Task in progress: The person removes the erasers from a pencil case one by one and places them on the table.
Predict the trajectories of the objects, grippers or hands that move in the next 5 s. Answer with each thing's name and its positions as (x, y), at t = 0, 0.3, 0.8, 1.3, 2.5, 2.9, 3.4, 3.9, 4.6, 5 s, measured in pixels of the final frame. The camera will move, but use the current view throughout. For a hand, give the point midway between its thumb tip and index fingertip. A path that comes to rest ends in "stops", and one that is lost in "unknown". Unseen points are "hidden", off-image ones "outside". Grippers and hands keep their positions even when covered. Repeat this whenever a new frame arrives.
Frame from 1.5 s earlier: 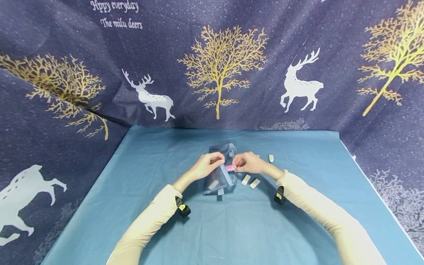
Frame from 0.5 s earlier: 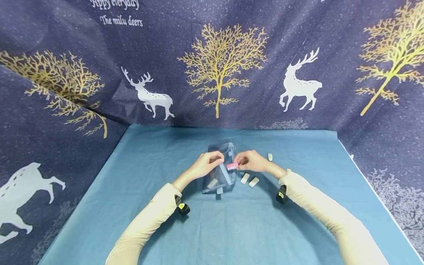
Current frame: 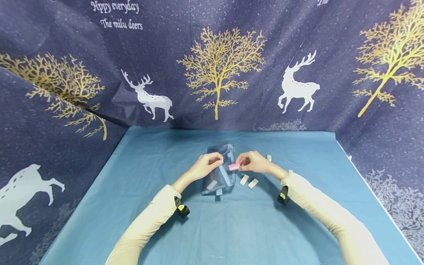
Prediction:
pink eraser: (234, 167) (235, 167) (237, 168) (240, 169) (244, 170) (246, 170) (247, 171) (249, 172) (251, 174) (252, 175)
right hand: (237, 167) (239, 168) (242, 169) (244, 170) (250, 171) (250, 171) (251, 172) (254, 173) (255, 174) (257, 176)

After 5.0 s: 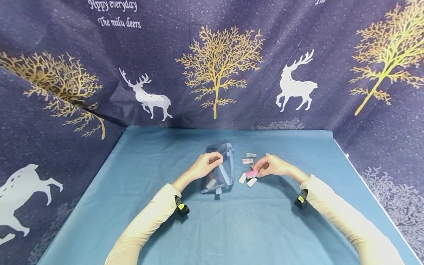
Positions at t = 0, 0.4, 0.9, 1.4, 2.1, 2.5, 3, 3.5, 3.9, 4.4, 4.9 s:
pink eraser: (251, 174) (253, 175) (255, 176) (258, 179) (260, 184) stops
right hand: (255, 174) (257, 176) (259, 177) (261, 179) (264, 183) (263, 183) (261, 179) (258, 172) (255, 167) (254, 165) (251, 163)

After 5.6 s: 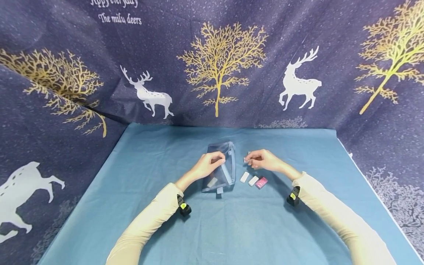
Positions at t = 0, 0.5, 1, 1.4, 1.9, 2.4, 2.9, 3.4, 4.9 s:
right hand: (248, 162) (243, 163) (241, 164) (236, 166) (232, 167) (229, 171) (226, 172) (222, 169) (220, 172)

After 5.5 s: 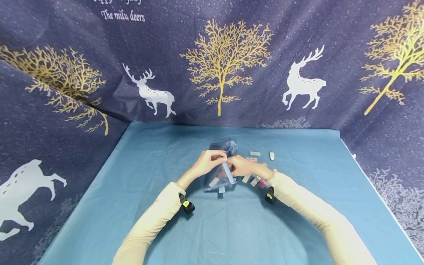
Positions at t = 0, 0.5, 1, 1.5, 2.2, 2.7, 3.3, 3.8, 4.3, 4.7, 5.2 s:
brown eraser: hidden hidden hidden (233, 169) (234, 168) (235, 169) (238, 168) (241, 167) (242, 167) stops
right hand: (226, 173) (227, 174) (230, 173) (233, 171) (236, 171) (237, 170) (241, 170) (243, 169) stops

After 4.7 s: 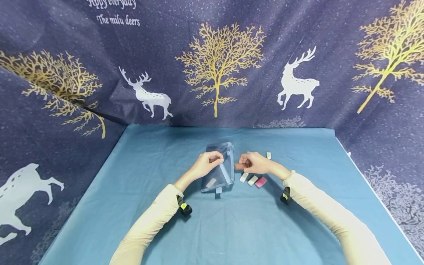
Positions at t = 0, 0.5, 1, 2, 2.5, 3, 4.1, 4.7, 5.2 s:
brown eraser: (240, 166) (241, 166) (243, 165) (246, 165) (248, 166) (252, 167) (256, 168) (258, 169) (261, 171)
right hand: (241, 168) (242, 167) (245, 167) (247, 166) (249, 167) (253, 168) (258, 170) (260, 171) (262, 172)

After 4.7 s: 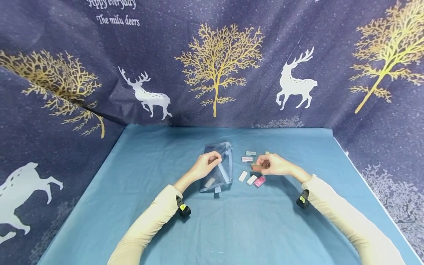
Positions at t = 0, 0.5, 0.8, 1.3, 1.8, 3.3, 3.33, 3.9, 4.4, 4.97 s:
brown eraser: (257, 169) (259, 170) (261, 171) (263, 173) (265, 175) (272, 179) stops
right hand: (259, 170) (260, 172) (263, 173) (265, 175) (267, 176) (273, 180) (273, 180) (273, 180) (270, 175) (261, 161)

